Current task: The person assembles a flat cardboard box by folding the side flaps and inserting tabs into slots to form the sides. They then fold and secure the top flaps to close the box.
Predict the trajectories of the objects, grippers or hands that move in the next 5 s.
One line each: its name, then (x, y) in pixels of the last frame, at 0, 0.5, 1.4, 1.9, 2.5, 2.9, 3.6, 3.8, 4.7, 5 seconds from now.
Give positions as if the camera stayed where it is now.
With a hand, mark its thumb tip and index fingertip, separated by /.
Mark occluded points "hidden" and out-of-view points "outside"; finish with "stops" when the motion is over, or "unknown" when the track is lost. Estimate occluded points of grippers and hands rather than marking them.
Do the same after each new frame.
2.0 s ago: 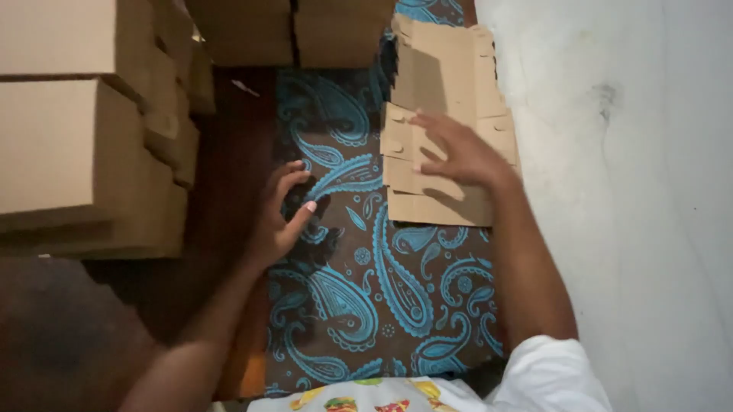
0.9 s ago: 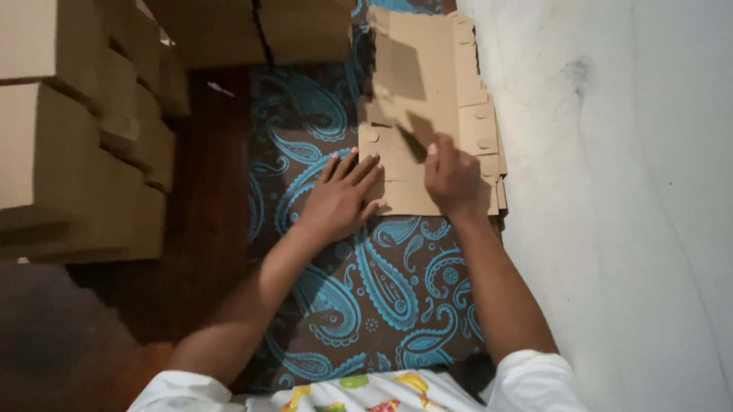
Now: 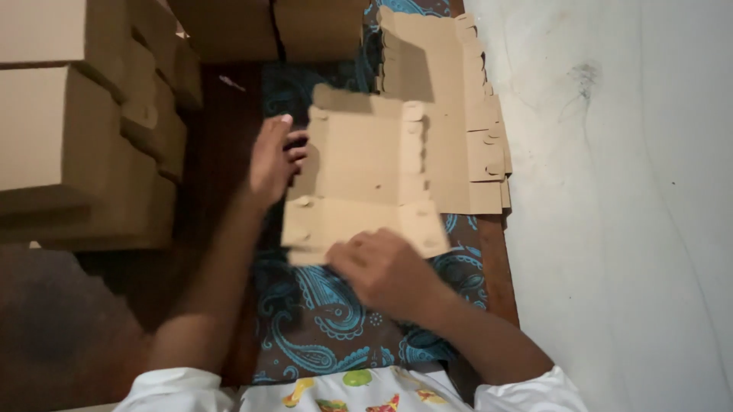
flat brown die-cut cardboard box blank: (364, 183) (339, 211) (342, 216) (343, 217) (335, 214) (343, 179) (336, 178) (338, 182) stops
left hand: (288, 121)/(289, 118) (301, 137)/(294, 103) (331, 166)/(338, 151) (316, 156)/(318, 154) (316, 154)/(317, 137) (365, 222)/(375, 190) (359, 193)/(347, 168) (357, 210)/(334, 213) (333, 176)/(335, 147) (333, 179)/(329, 147)
right hand: (347, 261)/(331, 254) (355, 157)/(355, 138) (351, 162)/(337, 146) (365, 147)/(365, 145) (378, 142)/(369, 130) (414, 104)/(400, 88) (399, 161)/(389, 156) (392, 174)/(383, 171) (342, 164)/(337, 133) (348, 162)/(346, 136)

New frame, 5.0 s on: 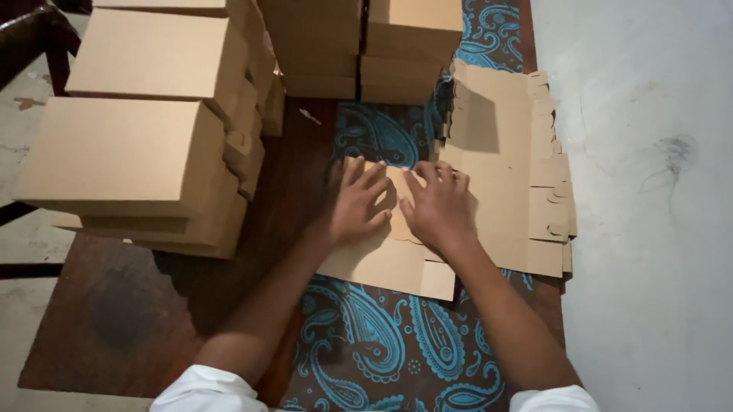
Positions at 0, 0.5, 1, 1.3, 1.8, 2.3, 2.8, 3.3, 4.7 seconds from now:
flat brown die-cut cardboard box blank: (393, 225) (388, 225) (389, 225) (397, 198) (400, 191) (402, 191) (405, 173) (411, 159) (410, 166)
left hand: (388, 215)/(388, 185) (380, 183)/(377, 162) (355, 154)/(367, 149) (316, 137)/(331, 130) (382, 182)/(383, 178) (370, 171)/(375, 172) (352, 154)/(373, 174) (362, 177)/(349, 146) (381, 203)/(371, 157)
right hand: (405, 202)/(407, 177) (402, 269)/(370, 207) (412, 241)/(380, 196) (463, 161)/(480, 171) (396, 306)/(364, 239) (401, 289)/(375, 249) (431, 205)/(424, 191) (405, 202)/(428, 145) (426, 210)/(447, 156)

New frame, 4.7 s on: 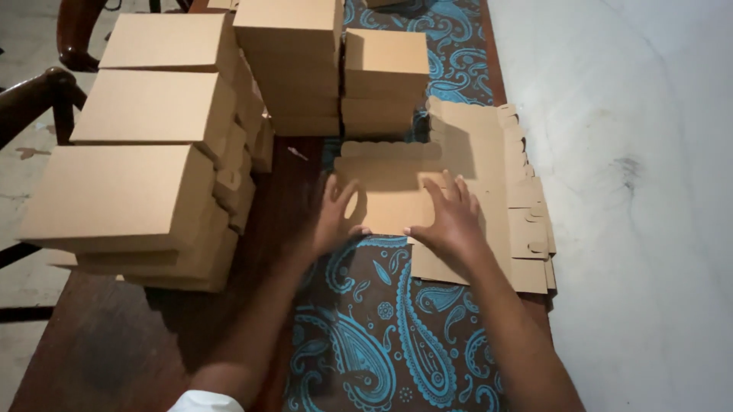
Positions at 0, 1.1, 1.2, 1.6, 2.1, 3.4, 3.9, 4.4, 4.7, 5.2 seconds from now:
flat brown die-cut cardboard box blank: (392, 195) (402, 196) (403, 198) (398, 199) (399, 201) (395, 217) (396, 226) (374, 252) (382, 257) (383, 257)
left hand: (369, 232)/(357, 188) (365, 227)/(377, 170) (368, 234)/(380, 170) (366, 236)/(400, 180) (374, 231)/(379, 231) (360, 274)/(360, 266) (399, 252)/(405, 217) (389, 261)/(401, 230) (402, 258)/(402, 234) (407, 230)/(404, 217)
right hand: (407, 234)/(424, 183) (454, 192)/(459, 149) (458, 188)/(471, 137) (449, 196)/(428, 169) (404, 252)/(399, 237) (418, 291)/(410, 271) (388, 345)/(380, 326) (422, 211)/(424, 202) (419, 203)/(433, 176) (416, 207)/(418, 174)

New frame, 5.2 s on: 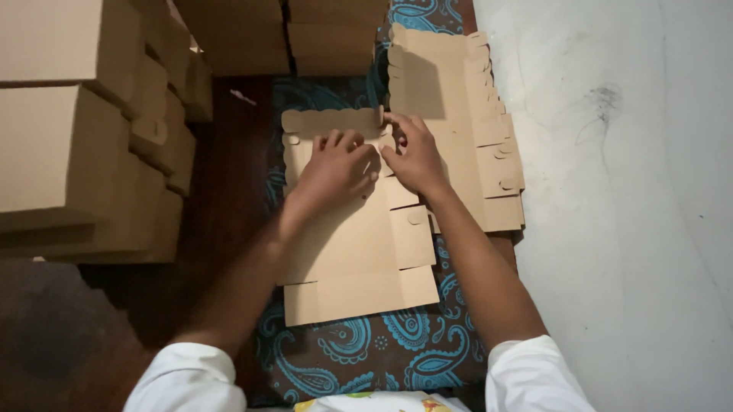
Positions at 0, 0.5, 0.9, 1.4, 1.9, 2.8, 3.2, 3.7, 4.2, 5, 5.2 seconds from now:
left hand: (376, 178)/(372, 164) (378, 177)/(372, 162) (355, 156)/(355, 144) (315, 140)/(297, 97) (331, 148)/(318, 126) (275, 141)/(267, 128) (292, 149)/(290, 132) (319, 168)/(320, 157) (313, 171)/(318, 151) (292, 167)/(283, 163) (303, 171)/(302, 157)
right hand: (385, 152)/(385, 114) (388, 154)/(382, 110) (378, 153)/(374, 120) (376, 155)/(377, 126) (377, 157)/(377, 126) (396, 140)/(408, 113) (406, 132)/(410, 114) (376, 161)/(372, 138) (380, 175)/(373, 138) (399, 178)/(397, 166) (383, 192)/(398, 178)

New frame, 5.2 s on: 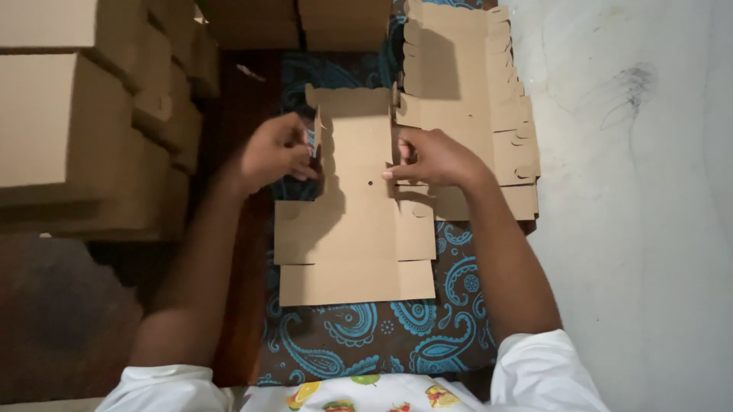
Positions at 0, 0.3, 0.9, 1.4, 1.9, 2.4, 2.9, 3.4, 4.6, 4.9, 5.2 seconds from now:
flat brown die-cut cardboard box blank: (356, 191) (357, 192) (361, 190) (363, 190) (360, 185) (357, 184) (358, 182) (351, 169) stops
left hand: (309, 153)/(309, 139) (317, 183)/(309, 182) (310, 175)/(292, 184) (330, 182)/(309, 180) (323, 171)/(325, 168) (320, 175)/(321, 170) (323, 201)/(322, 176) (301, 179)/(286, 153) (318, 189)/(317, 191) (314, 202)/(315, 194) (314, 220)/(312, 201)
right hand: (392, 177)/(408, 164) (384, 180)/(404, 172) (388, 173)/(406, 169) (399, 171)/(410, 168) (396, 167)/(393, 163) (402, 175)/(396, 160) (401, 187)/(392, 156) (415, 164)/(411, 144) (386, 187)/(383, 177) (391, 208)/(384, 179) (390, 224)/(383, 182)

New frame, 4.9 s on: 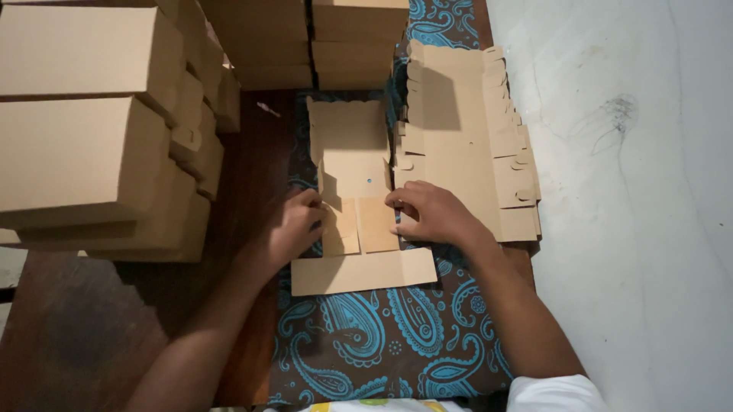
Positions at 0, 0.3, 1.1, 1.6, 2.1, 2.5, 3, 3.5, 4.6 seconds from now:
left hand: (324, 227)/(325, 219) (324, 243)/(322, 225) (320, 252)/(315, 235) (339, 261)/(343, 253) (347, 293)/(343, 254) (344, 270)/(315, 263) (315, 238)/(307, 242) (327, 191)/(321, 158) (360, 193)/(349, 197)
right hand: (396, 230)/(389, 204) (396, 246)/(389, 206) (428, 265)/(421, 237) (401, 257)/(393, 250) (409, 299)/(395, 249) (403, 266)/(401, 249) (411, 252)/(413, 247) (380, 191)/(389, 154) (398, 119)/(390, 94)

